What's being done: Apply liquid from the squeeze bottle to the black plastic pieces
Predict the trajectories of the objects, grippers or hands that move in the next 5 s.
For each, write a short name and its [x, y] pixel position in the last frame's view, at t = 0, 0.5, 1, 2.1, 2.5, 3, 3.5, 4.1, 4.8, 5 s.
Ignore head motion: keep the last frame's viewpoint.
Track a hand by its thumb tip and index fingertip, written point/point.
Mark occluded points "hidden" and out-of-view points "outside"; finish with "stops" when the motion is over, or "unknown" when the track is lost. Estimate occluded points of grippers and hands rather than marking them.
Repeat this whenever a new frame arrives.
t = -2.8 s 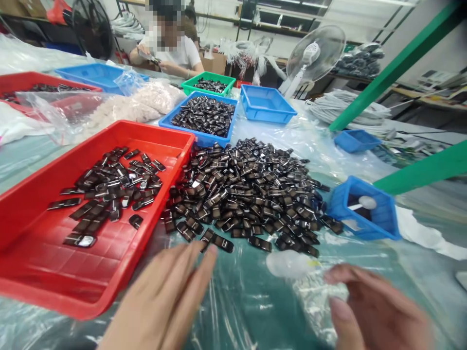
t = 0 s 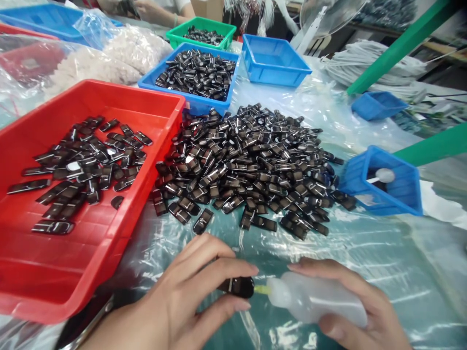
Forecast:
translucent squeeze bottle with yellow nozzle: [317, 300] [316, 299] [315, 299] [320, 295] [324, 273] [301, 247] stops
glossy black plastic piece: [238, 286] [237, 286] [233, 281] [238, 277] [227, 256] [215, 236] [221, 247] [231, 267] [251, 322] hidden
left hand: [241, 296]/[257, 274] [242, 297]/[256, 274] [242, 290]/[251, 273] [233, 279]/[254, 257] [221, 262]/[241, 241] [210, 246]/[219, 222] [215, 256]/[229, 234] [223, 277]/[243, 256] [234, 337]/[253, 309] unknown
right hand: [301, 304]/[289, 262] [317, 315]/[291, 272] [312, 319]/[292, 271] [320, 315]/[297, 268] [320, 279]/[303, 246] [292, 295]/[281, 287] [243, 248]/[229, 250] [250, 266]/[251, 270] [249, 329]/[229, 291] unknown

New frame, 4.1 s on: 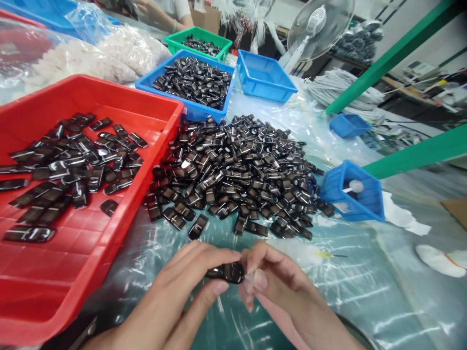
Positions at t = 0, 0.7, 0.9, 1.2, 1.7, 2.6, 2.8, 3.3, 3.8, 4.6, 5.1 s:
translucent squeeze bottle with yellow nozzle: [298, 253] [298, 253] [298, 253] [298, 253] [298, 253] [297, 257] [295, 257] [309, 295] [312, 306] [306, 305] [304, 304]
glossy black plastic piece: [226, 272] [249, 335] hidden hidden hidden hidden hidden hidden hidden hidden hidden
glossy black plastic piece: [198, 227] [198, 227] [198, 227] [198, 227] [217, 252] [205, 253] [199, 266] [222, 269] [218, 276] [223, 288] [227, 298]
left hand: [221, 283]/[243, 261] [236, 342]/[252, 312] unknown
right hand: [249, 271]/[249, 274] [252, 331]/[230, 296] unknown

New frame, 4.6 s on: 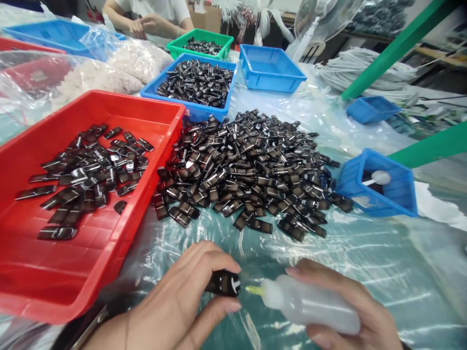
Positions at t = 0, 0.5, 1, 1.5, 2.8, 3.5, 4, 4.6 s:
translucent squeeze bottle with yellow nozzle: [310, 304] [306, 304] [304, 302] [304, 302] [302, 299] stops
glossy black plastic piece: [223, 284] [228, 293] [228, 294] [227, 291] [225, 286] [232, 289] stops
left hand: [234, 295]/[240, 274] [237, 308]/[243, 285] [239, 308]/[243, 285] [237, 304]/[243, 282] [235, 290]/[237, 288] [232, 301]/[246, 267] [231, 299]/[245, 268] [230, 303]/[244, 272]
right hand: [305, 326]/[291, 275] [307, 341]/[285, 276] [307, 341]/[286, 279] [271, 298]/[266, 267] [272, 289]/[269, 257] [299, 324]/[287, 273] [302, 314]/[285, 273] [302, 313]/[285, 273]

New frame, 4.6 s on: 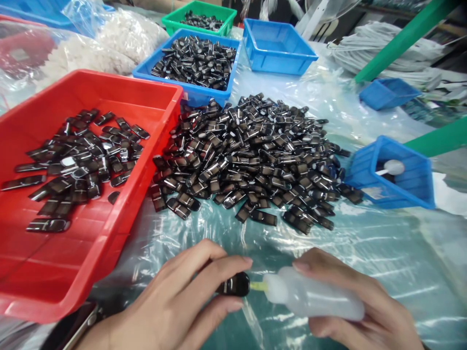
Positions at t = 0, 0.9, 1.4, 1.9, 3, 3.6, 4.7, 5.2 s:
translucent squeeze bottle with yellow nozzle: [314, 295] [303, 246] [303, 246] [303, 246] [303, 246] [297, 244] [292, 250] [324, 290]
glossy black plastic piece: [233, 284] [218, 264] [217, 262] [229, 278] hidden hidden hidden hidden
glossy black plastic piece: [178, 208] [178, 208] [178, 208] [178, 208] hidden [189, 229] [203, 266] [214, 256]
left hand: [232, 300]/[247, 266] [223, 275]/[236, 251] [218, 268]/[233, 247] [226, 281]/[248, 265] [161, 235]/[187, 205] [206, 241]/[186, 213] [233, 255]/[200, 278] [227, 266]/[242, 248]
right hand: [310, 311]/[293, 269] [305, 288]/[315, 286] [220, 301]/[207, 282] [251, 272]/[249, 285] [375, 279]/[415, 256] [281, 246]/[281, 228] [278, 257]/[276, 226] [311, 310]/[307, 256]

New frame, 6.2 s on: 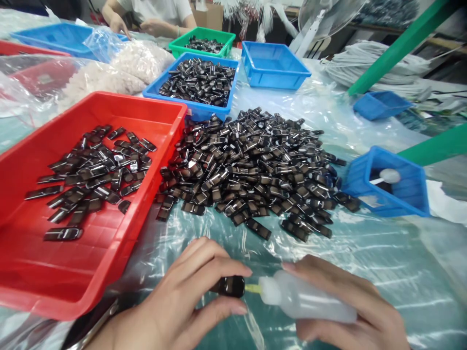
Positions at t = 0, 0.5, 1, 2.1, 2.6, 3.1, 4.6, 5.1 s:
translucent squeeze bottle with yellow nozzle: [306, 298] [307, 298] [309, 298] [314, 292] [326, 263] [307, 252] stops
glossy black plastic piece: [229, 286] [230, 287] [228, 282] [233, 273] [222, 257] [216, 248] [231, 281] [230, 284]
left hand: [243, 301]/[254, 280] [245, 301]/[254, 280] [246, 302]/[248, 275] [226, 278]/[243, 259] [217, 261]/[233, 243] [213, 254]/[228, 237] [228, 288]/[246, 271] [230, 296]/[242, 272]
right hand: [297, 326]/[288, 270] [291, 319]/[285, 269] [295, 319]/[287, 267] [302, 311]/[292, 262] [311, 270]/[313, 244] unknown

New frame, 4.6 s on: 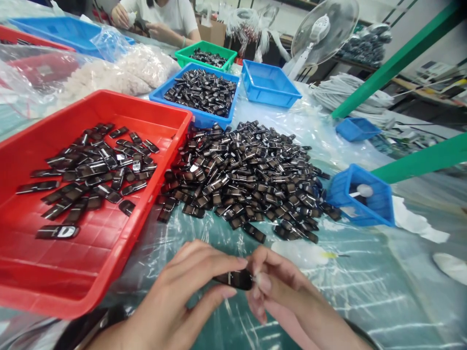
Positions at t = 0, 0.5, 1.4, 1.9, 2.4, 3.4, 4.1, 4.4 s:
translucent squeeze bottle with yellow nozzle: [301, 254] [301, 254] [301, 254] [301, 254] [301, 254] [292, 275] hidden hidden
glossy black plastic piece: [235, 279] [234, 281] [235, 289] [241, 295] hidden hidden hidden hidden
glossy black plastic piece: [194, 211] [194, 211] [194, 211] [194, 211] [198, 225] [206, 255] [228, 267] [235, 280]
left hand: [231, 286]/[249, 269] [233, 293]/[245, 270] [233, 307]/[243, 271] [236, 310]/[250, 280] [164, 248]/[192, 213] [227, 251]/[209, 269] [232, 275]/[245, 259] [243, 291]/[251, 272]
right hand: [258, 275]/[257, 279] [257, 275]/[255, 280] [252, 277]/[251, 286] [253, 289]/[240, 281] [337, 272]/[369, 248] [279, 282]/[278, 253] unknown

